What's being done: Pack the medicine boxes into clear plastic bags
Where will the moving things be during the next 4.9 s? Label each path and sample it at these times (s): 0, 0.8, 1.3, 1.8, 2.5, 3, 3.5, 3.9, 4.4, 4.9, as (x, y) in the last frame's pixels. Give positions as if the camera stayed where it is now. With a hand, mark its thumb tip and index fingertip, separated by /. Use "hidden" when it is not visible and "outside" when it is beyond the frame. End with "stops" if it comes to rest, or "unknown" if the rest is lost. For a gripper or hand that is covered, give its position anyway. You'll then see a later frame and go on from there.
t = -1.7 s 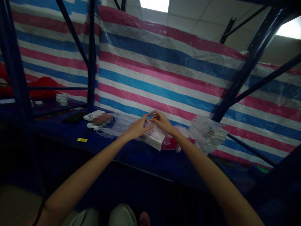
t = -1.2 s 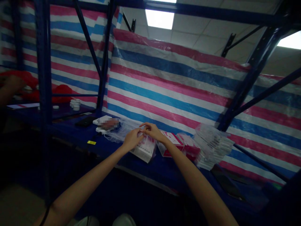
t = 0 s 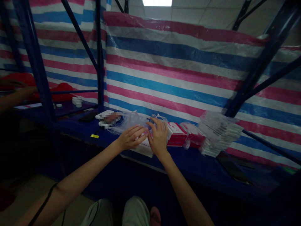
pink and white medicine box: (142, 144) (142, 144) (142, 144) (142, 144) (142, 142) (173, 111) (174, 123) (175, 124) stops
clear plastic bag: (144, 137) (142, 151) (142, 150) (142, 153) (143, 151) (142, 145) (138, 141) (144, 138) (146, 131) (148, 135)
left hand: (141, 136)/(147, 134) (129, 135)/(133, 135) (131, 134)/(132, 131) (131, 138)/(132, 136) (127, 143)/(129, 142) (142, 145)/(143, 143) (153, 145)/(156, 142) (150, 129)/(151, 123) (148, 116)/(151, 116) (148, 118)/(152, 116)
right hand: (148, 130)/(146, 124) (157, 140)/(154, 136) (156, 146)/(155, 138) (158, 158)/(156, 146) (137, 146)/(138, 131) (172, 106)/(173, 104) (166, 118)/(175, 115) (166, 117)/(176, 115) (160, 118)/(162, 113) (157, 120)/(160, 114)

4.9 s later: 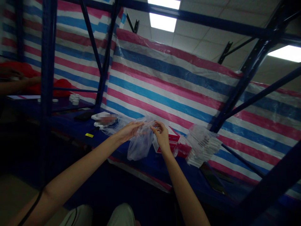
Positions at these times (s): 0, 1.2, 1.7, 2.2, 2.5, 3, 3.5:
clear plastic bag: (142, 139) (135, 134) (131, 137) (131, 125) (130, 126) (128, 130) (128, 130)
left hand: (144, 124)/(148, 123) (131, 140)/(133, 136) (129, 131)/(134, 131) (109, 98)/(113, 93) (116, 102)/(117, 104) (125, 120)/(122, 105) (121, 135)/(122, 127)
right hand: (151, 126)/(155, 121) (150, 124)/(149, 126) (143, 142)/(143, 136) (156, 125)/(155, 127) (147, 122)/(146, 123) (145, 125)/(145, 124) (134, 120)/(135, 116)

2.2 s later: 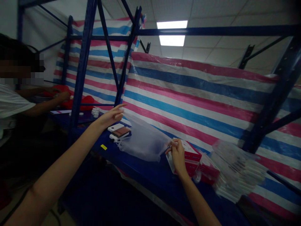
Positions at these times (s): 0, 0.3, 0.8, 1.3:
left hand: (124, 112)/(128, 107) (131, 115)/(131, 116) (139, 132)/(135, 118) (135, 149)/(135, 140)
right hand: (172, 140)/(170, 142) (161, 136)/(160, 136) (159, 138)/(159, 136) (148, 133)/(148, 128)

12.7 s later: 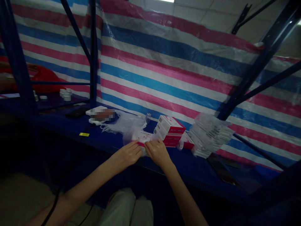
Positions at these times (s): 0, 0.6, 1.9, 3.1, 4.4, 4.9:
pink and white medicine box: (142, 142) (143, 143) (143, 143) hidden (176, 122) (174, 120)
clear plastic bag: (142, 140) (141, 150) (142, 147) (141, 152) (140, 145) (140, 145)
left hand: (140, 153)/(139, 153) (130, 136)/(132, 135) (136, 131)/(136, 128) (132, 154)/(138, 131) unknown
right hand: (146, 146)/(146, 146) (158, 145)/(155, 142) (150, 137)/(150, 131) unknown

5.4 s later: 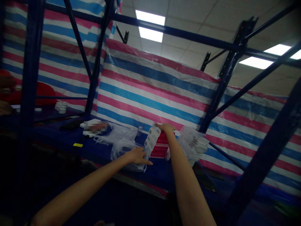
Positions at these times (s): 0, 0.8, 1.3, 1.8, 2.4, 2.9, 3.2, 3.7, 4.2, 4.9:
clear plastic bag: (129, 155) (139, 151) (139, 151) (130, 139) (129, 155) (134, 159) (135, 159) (129, 149) (123, 155) (124, 135)
left hand: (151, 164)/(144, 159) (148, 137)/(149, 141) (139, 132)/(139, 137) (113, 116)/(116, 118) (121, 161)/(129, 160) (127, 163)/(135, 160) (129, 176)/(135, 166) (112, 132)/(113, 135) (120, 138)/(118, 125) unknown
right hand: (155, 123)/(164, 125) (154, 151)/(156, 144) (158, 148)/(159, 147) unknown

